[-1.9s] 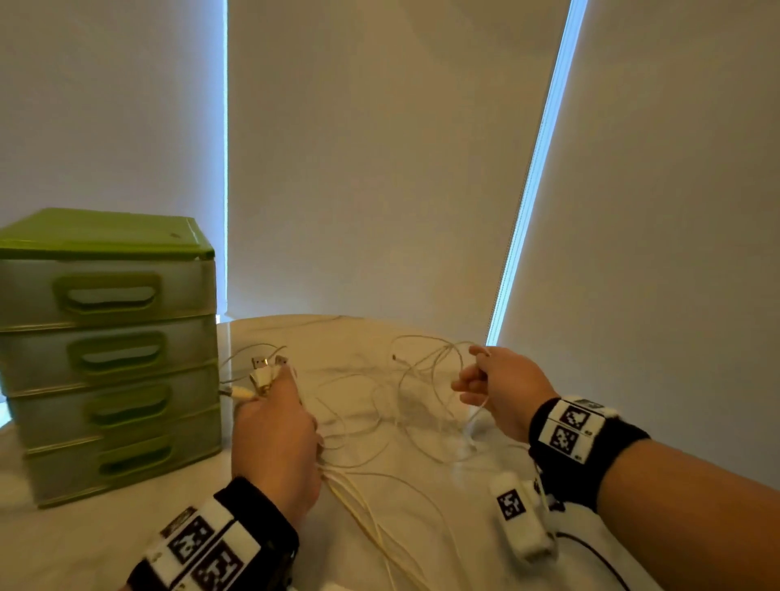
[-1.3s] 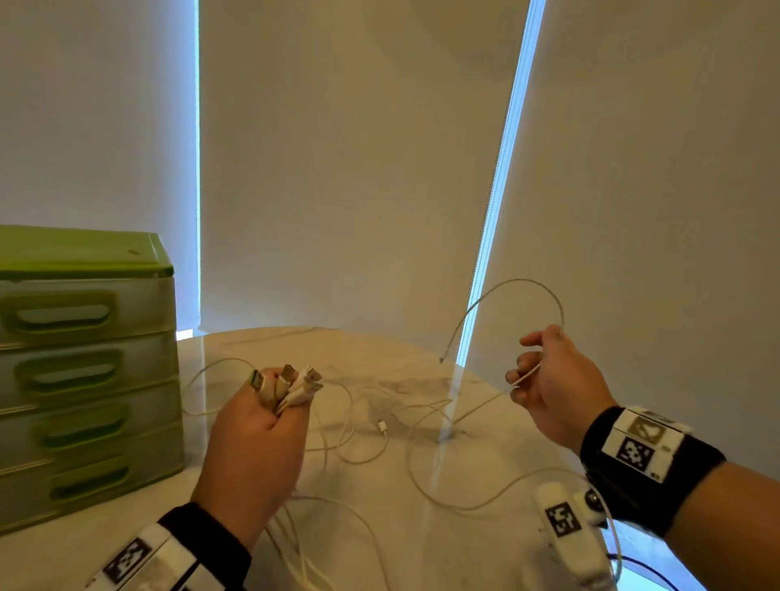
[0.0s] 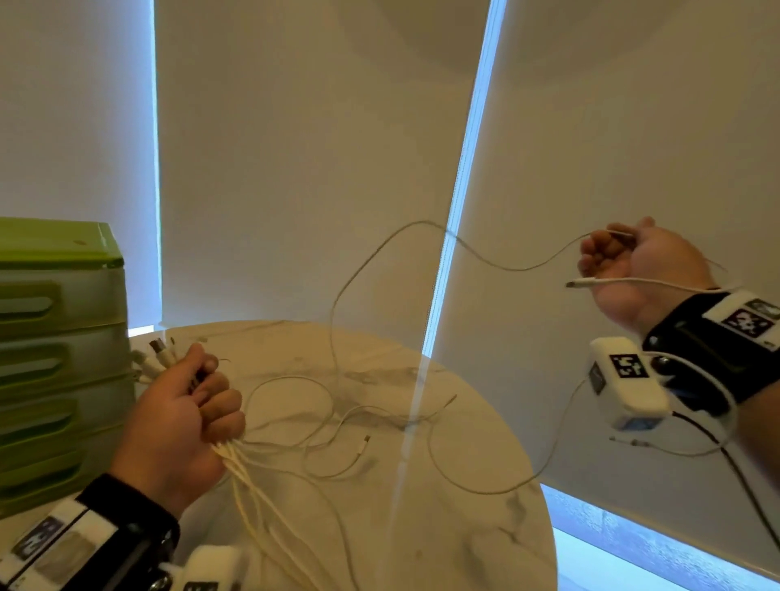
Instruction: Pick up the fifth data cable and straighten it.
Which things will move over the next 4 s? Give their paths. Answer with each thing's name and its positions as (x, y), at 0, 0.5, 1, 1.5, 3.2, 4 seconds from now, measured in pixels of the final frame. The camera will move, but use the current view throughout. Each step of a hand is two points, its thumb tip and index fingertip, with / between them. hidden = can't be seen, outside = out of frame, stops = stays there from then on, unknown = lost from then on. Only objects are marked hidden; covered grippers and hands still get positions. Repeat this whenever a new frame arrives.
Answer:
bundle of white data cables: (229, 457) (361, 460) (354, 472) (299, 519) (321, 558) hidden
white data cable: (360, 271) (284, 350) (291, 416) (402, 331) hidden hidden
white data cable: (439, 463) (416, 522) (507, 509) (405, 410) (447, 459) (447, 459)
left hand: (198, 343)/(203, 373) (403, 469)/(420, 437) (389, 484)/(394, 500) (336, 422)/(328, 444) (369, 446)/(365, 468) unknown
right hand: (651, 226)/(614, 227) (470, 266)/(439, 269) (411, 301)/(381, 312) (588, 304)/(567, 319) unknown

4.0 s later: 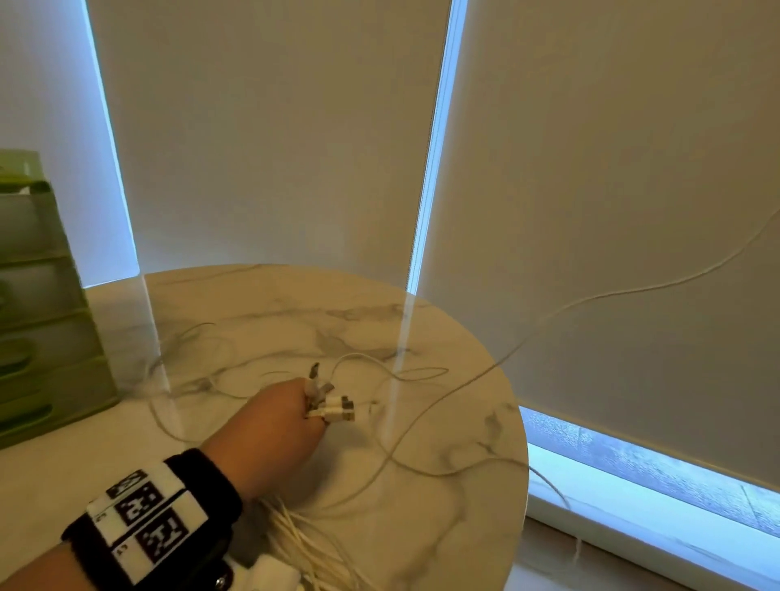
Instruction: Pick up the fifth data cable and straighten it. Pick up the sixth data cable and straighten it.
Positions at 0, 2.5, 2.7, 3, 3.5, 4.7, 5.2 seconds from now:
bundle of white data cables: hidden hidden hidden (283, 491) (287, 512) (291, 510) (289, 467)
white data cable: (420, 378) (420, 378) (420, 378) (420, 378) (381, 380) (412, 339) (371, 306)

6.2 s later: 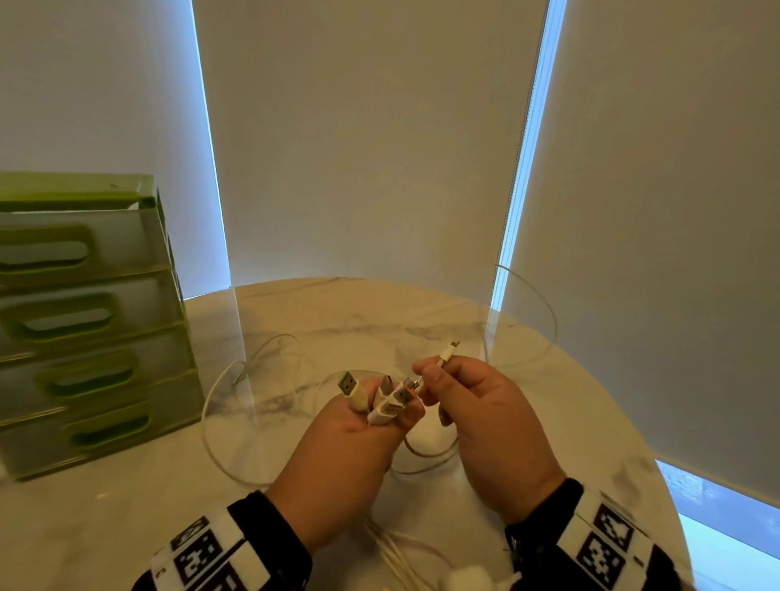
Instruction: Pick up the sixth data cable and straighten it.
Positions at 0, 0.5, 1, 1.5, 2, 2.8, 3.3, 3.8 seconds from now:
bundle of white data cables: (378, 530) (370, 519) (365, 553) (376, 538) (378, 496) (331, 452) (408, 433) (732, 390)
white data cable: (490, 359) (468, 401) (485, 379) (499, 359) (500, 362) (473, 376) (608, 371) outside
left hand: (413, 401)/(409, 413) (393, 383)/(408, 392) (411, 440)/(404, 456) (416, 403)/(411, 422) (369, 361)/(394, 385) (260, 323)/(272, 355) (262, 237)/(302, 307) (599, 174)/(645, 226)
right hand: (428, 366)/(410, 371) (483, 351)/(461, 360) (461, 397)/(501, 361) (437, 366)/(411, 382) (411, 400)/(386, 382) (498, 388)/(521, 402) outside unknown

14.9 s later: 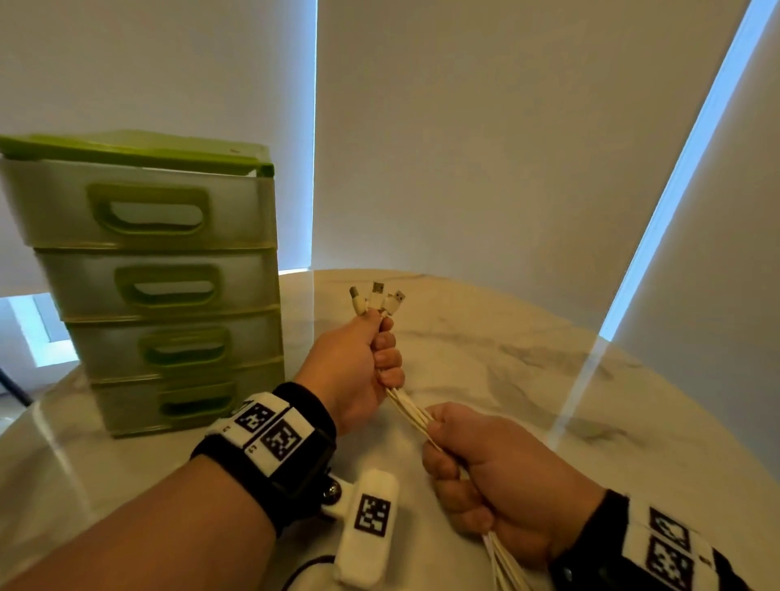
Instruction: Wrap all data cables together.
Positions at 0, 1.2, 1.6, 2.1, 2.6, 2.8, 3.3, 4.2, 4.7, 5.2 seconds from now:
bundle of white data cables: (412, 412) (399, 420) (408, 470) (424, 472) (409, 430) (405, 431) (426, 456) (471, 406) (428, 356) (435, 402)
left hand: (374, 312)/(389, 325) (350, 292)/(364, 319) (441, 323)/(439, 360) (424, 307)/(423, 340) (377, 266)/(381, 302) (369, 257)/(376, 295) (428, 318)/(431, 366) (451, 348)/(447, 379) (383, 304)/(391, 331) (414, 334)/(434, 375)
right hand: (428, 426)/(419, 439) (417, 435)/(387, 446) (435, 496)/(436, 484) (444, 526)/(431, 552) (431, 445)/(400, 469) (428, 469)/(399, 483) (482, 468)/(492, 482) (486, 426)/(472, 379) (468, 397)/(438, 409) (448, 428)/(421, 436)

